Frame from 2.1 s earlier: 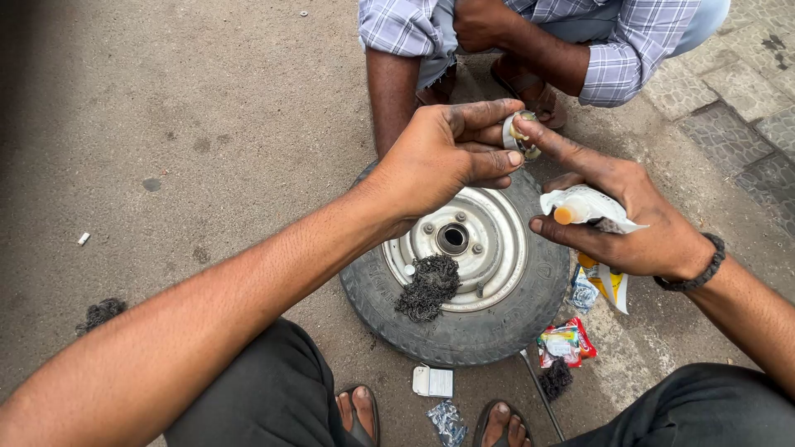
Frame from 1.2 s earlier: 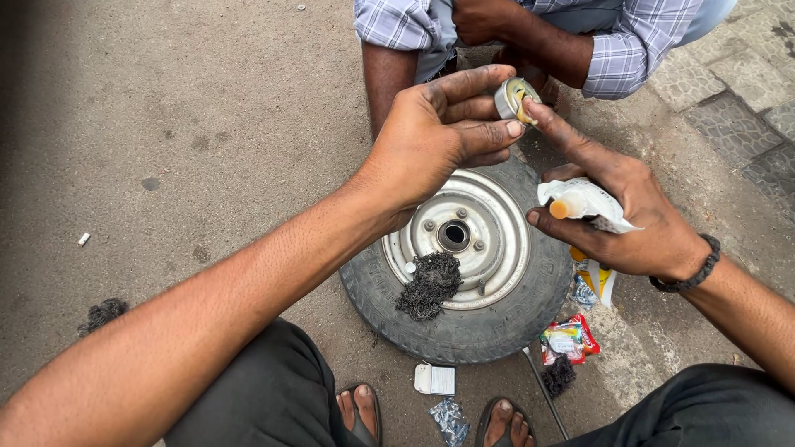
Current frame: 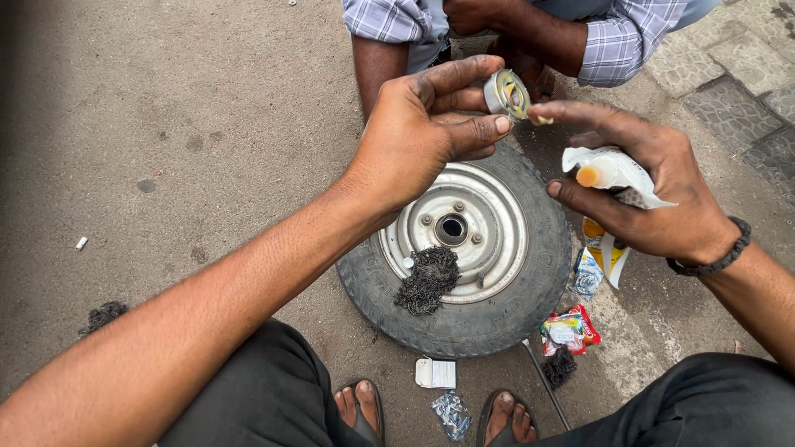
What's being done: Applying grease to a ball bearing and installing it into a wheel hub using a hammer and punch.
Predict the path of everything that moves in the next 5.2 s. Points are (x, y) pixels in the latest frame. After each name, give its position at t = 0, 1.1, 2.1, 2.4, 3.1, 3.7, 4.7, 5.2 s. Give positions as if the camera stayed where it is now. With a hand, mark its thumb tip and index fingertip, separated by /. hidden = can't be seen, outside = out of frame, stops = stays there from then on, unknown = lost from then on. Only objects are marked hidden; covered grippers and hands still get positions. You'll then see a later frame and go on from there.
steel ball bearing: (507, 94) (506, 101) (536, 102) (511, 98) (519, 110) (511, 111) (507, 103) (531, 109)
white and yellow grease pouch with nozzle: (614, 186) (570, 204) (583, 213) (592, 201) (601, 191) (604, 201) (576, 215) (575, 204)
left hand: (501, 126)/(498, 63) (504, 132)/(497, 72) (532, 133)/(527, 74) (507, 126)/(500, 67) (513, 143)/(518, 76) (504, 139)/(503, 79) (501, 129)/(497, 76) (520, 133)/(520, 86)
right hand: (551, 195)/(543, 115) (524, 216)/(519, 111) (544, 225)/(554, 115) (547, 209)/(537, 126) (550, 204)/(547, 101) (555, 211)/(535, 137) (533, 231)/(525, 120) (538, 218)/(562, 100)

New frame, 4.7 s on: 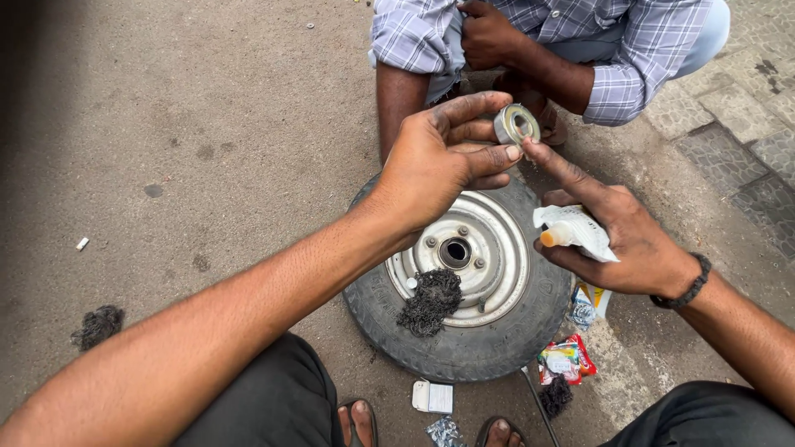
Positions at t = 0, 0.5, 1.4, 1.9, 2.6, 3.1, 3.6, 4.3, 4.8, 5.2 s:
steel ball bearing: (517, 127) (540, 134) (528, 126) (545, 146) (538, 181) (532, 173) (543, 154) (531, 206) (539, 211) (538, 210)
white and yellow grease pouch with nozzle: (579, 236) (578, 225) (600, 225) (598, 222) (593, 210) (588, 196) (600, 185) (594, 198) (600, 207) (600, 209)
left hand: (511, 151)/(508, 101) (529, 156)/(530, 111) (519, 152)/(519, 96) (534, 163)/(539, 121) (532, 202)/(532, 124) (551, 199)/(528, 102) (549, 191)/(543, 124) (530, 239)/(528, 188) (542, 243)/(527, 199) (543, 241)/(526, 200)
right hand: (537, 249)/(534, 143) (542, 237)/(569, 127) (556, 237)/(566, 143) (559, 232)/(570, 139) (532, 230)/(568, 119) (532, 224)/(550, 119) (536, 192)/(597, 81) (567, 191)/(586, 169) (565, 188)/(598, 181) (565, 182)/(599, 181)

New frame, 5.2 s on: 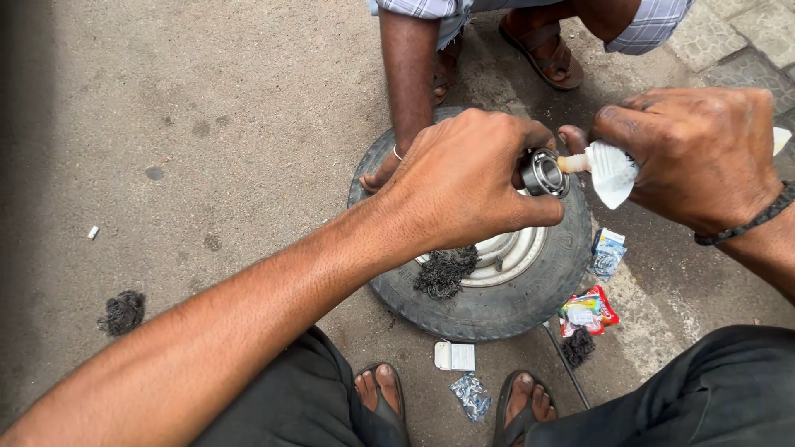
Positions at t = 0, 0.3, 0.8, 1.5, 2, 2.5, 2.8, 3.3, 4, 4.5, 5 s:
steel ball bearing: (545, 174) (542, 174) (540, 164) (561, 139) (529, 119) (538, 137) (534, 124) (527, 118) (531, 122) (534, 132) (527, 117)
white and yellow grease pouch with nozzle: (611, 171) (604, 182) (597, 187) (651, 190) (646, 203) (674, 195) (660, 200) (685, 196) (635, 219) (649, 223) (692, 203)
left hand: (550, 207)/(531, 163) (546, 206)/(525, 165) (547, 200)/(527, 155) (576, 191)/(563, 113) (556, 162)/(542, 111) (556, 188)/(555, 121) (558, 173)/(556, 113) (550, 172)/(541, 93) (556, 171)/(543, 109) (557, 188)/(539, 108) (550, 168)/(538, 94)
right hand: (573, 143)/(611, 141) (566, 145)/(605, 147) (580, 156)/(602, 148) (587, 207)/(571, 114) (569, 207)/(564, 122) (592, 201)/(588, 109) (583, 212)/(576, 113) (609, 206)/(594, 125) (583, 220)/(573, 128) (582, 234)/(570, 150) (615, 205)/(602, 139)

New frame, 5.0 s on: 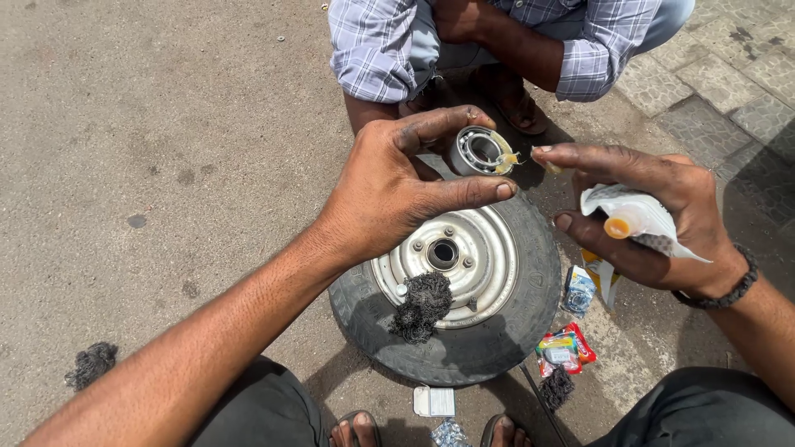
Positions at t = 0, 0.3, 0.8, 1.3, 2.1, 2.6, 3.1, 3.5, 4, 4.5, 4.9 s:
steel ball bearing: (482, 153) (491, 161) (484, 163) (512, 203) (500, 208) (502, 246) (488, 222) (485, 204) (471, 168) (457, 141) (481, 157)
white and yellow grease pouch with nozzle: (631, 222) (605, 230) (632, 217) (618, 234) (611, 256) (622, 257) (623, 249) (618, 218) (579, 225) (588, 193) (570, 182)
left hand: (502, 196)/(492, 133) (508, 208)/(496, 137) (500, 210)/(493, 138) (508, 250)/(531, 176) (491, 243)/(529, 194) (479, 283)/(518, 227) (475, 263)/(502, 209) (480, 250)/(502, 177) (476, 206)/(486, 155) (473, 181)/(466, 115) (511, 205)/(473, 114)
right hand: (569, 227)/(549, 170) (544, 238)/(527, 157) (566, 224)/(555, 164) (554, 254)/(526, 164) (561, 270)/(533, 193) (602, 300)/(539, 226) (571, 276)/(532, 235) (559, 234)/(533, 166) (533, 242)/(504, 156) (543, 192)/(529, 112) (514, 180)/(509, 109)

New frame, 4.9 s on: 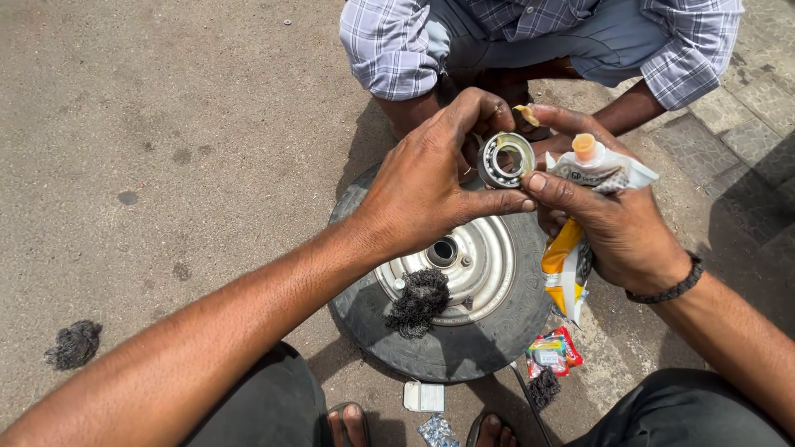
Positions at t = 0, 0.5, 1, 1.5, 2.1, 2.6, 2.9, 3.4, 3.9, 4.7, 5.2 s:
steel ball bearing: (507, 160) (535, 186) (515, 148) (505, 128) (504, 131) (505, 134) (503, 136) (504, 139) (513, 174) (520, 208) (521, 209)
white and yellow grease pouch with nozzle: (589, 192) (620, 194) (619, 205) (582, 232) (609, 216) (588, 226) (613, 216) (583, 236) (604, 215) (570, 215) (571, 222)
left hand: (531, 209)/(503, 117) (537, 242)/(552, 153) (533, 193)/(506, 121) (526, 166)/(515, 112) (528, 176)/(504, 118) (523, 176)/(499, 104) (522, 178)/(499, 107) (523, 188)/(505, 115) (520, 212)/(510, 139) (520, 252)/(522, 170) (520, 252)/(527, 169)
right hand: (536, 185)/(535, 116) (564, 204)/(565, 108) (559, 197)/(574, 95) (537, 244)/(545, 120) (561, 224)/(557, 144) (542, 240)/(540, 139) (564, 220)/(559, 153) (545, 244)/(539, 142) (548, 211)/(565, 173) (523, 203)/(575, 179) (532, 200)/(576, 188)

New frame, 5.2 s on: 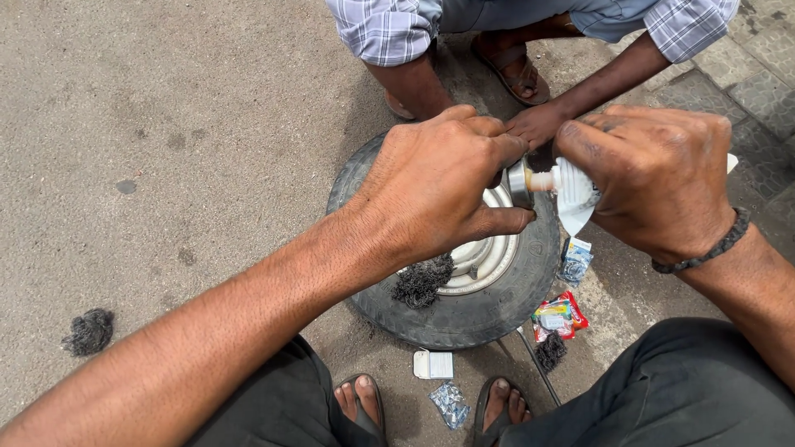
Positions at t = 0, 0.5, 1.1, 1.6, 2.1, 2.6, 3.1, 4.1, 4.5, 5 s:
steel ball bearing: (520, 183) (518, 176) (510, 124) (505, 123) (497, 127) (490, 111) (489, 106) (492, 118) (496, 120) (494, 126)
white and yellow grease pouch with nozzle: (575, 194) (573, 205) (599, 214) (586, 224) (601, 221) (582, 217) (573, 209) (582, 228) (596, 222) (571, 233)
left hand: (521, 229)/(525, 137) (521, 224)/(526, 136) (519, 165)/(504, 77) (513, 160)/(491, 79) (513, 166)/(485, 89) (515, 143)/(480, 92) (514, 143)/(485, 82) (498, 161)/(480, 73) (504, 161)/(485, 73) (503, 165)/(486, 83)
right hand: (532, 171)/(580, 155) (544, 176)/(571, 158) (535, 220)/(530, 116) (519, 236)/(522, 107) (524, 236)/(512, 133) (525, 223)/(548, 94) (521, 220)/(540, 100) (536, 230)/(533, 136) (538, 226)/(543, 115) (516, 246)/(517, 129)

